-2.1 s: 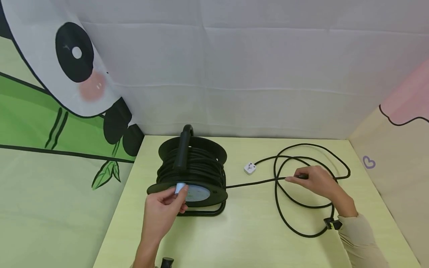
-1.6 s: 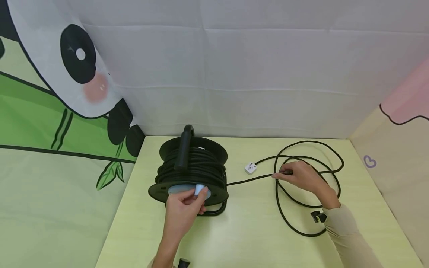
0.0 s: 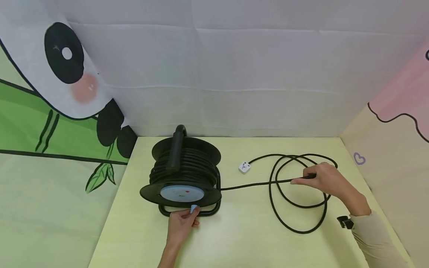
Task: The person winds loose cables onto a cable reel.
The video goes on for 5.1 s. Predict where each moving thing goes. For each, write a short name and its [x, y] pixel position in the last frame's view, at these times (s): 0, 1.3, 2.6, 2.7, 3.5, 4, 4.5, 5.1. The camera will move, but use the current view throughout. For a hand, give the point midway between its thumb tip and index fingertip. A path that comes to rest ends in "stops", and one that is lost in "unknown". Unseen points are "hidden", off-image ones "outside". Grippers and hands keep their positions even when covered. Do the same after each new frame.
black cable with white plug: [298, 179] [294, 182] [280, 181] [278, 181] [277, 180] [285, 172] [291, 172] [293, 173]
left hand: [193, 209] [148, 200] [177, 194] [182, 195] [213, 199] [216, 204] [212, 209] [191, 211]
right hand: [295, 184] [297, 185] [257, 187] [253, 187] [258, 187] [271, 178] [285, 177] [296, 176]

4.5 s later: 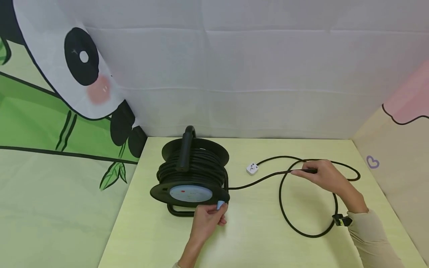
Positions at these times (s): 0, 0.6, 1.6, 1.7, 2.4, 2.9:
black cable with white plug: [302, 171] [304, 172] [309, 162] [308, 161] [307, 163] [303, 170]
left hand: [221, 207] [200, 209] [167, 202] [164, 201] [160, 191] [170, 187]
right hand: [295, 176] [307, 175] [313, 165] [313, 164] [310, 166] [301, 173]

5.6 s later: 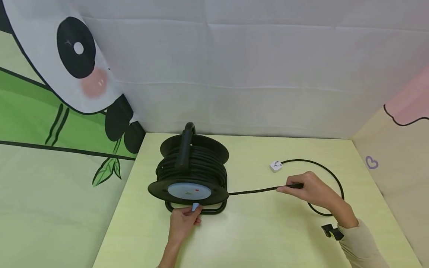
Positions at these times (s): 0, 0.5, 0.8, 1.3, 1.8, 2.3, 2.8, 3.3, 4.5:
black cable with white plug: [295, 186] [302, 183] [306, 182] [305, 182] [300, 185] [296, 181] [287, 183] [277, 183] [263, 183]
left hand: [195, 207] [172, 205] [160, 201] [151, 192] [158, 188] [174, 185] [195, 188] [215, 195] [202, 212]
right hand: [279, 192] [285, 189] [289, 188] [287, 188] [281, 190] [277, 187] [267, 189] [261, 188] [269, 183]

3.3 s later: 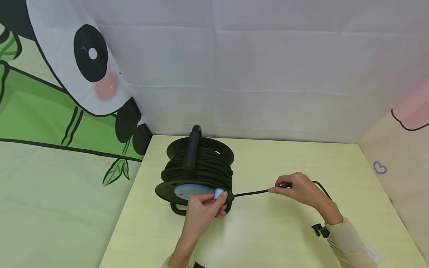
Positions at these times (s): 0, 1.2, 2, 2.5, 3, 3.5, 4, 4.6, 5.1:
black cable with white plug: [283, 187] [269, 186] [272, 191] [264, 198] [261, 202] [256, 206] [250, 204] [241, 202] [235, 203]
left hand: [221, 197] [208, 214] [176, 209] [162, 204] [157, 197] [160, 193] [165, 190] [179, 190] [185, 192]
right hand: [267, 192] [275, 187] [278, 195] [267, 201] [262, 202] [254, 204] [246, 200] [241, 196] [234, 201]

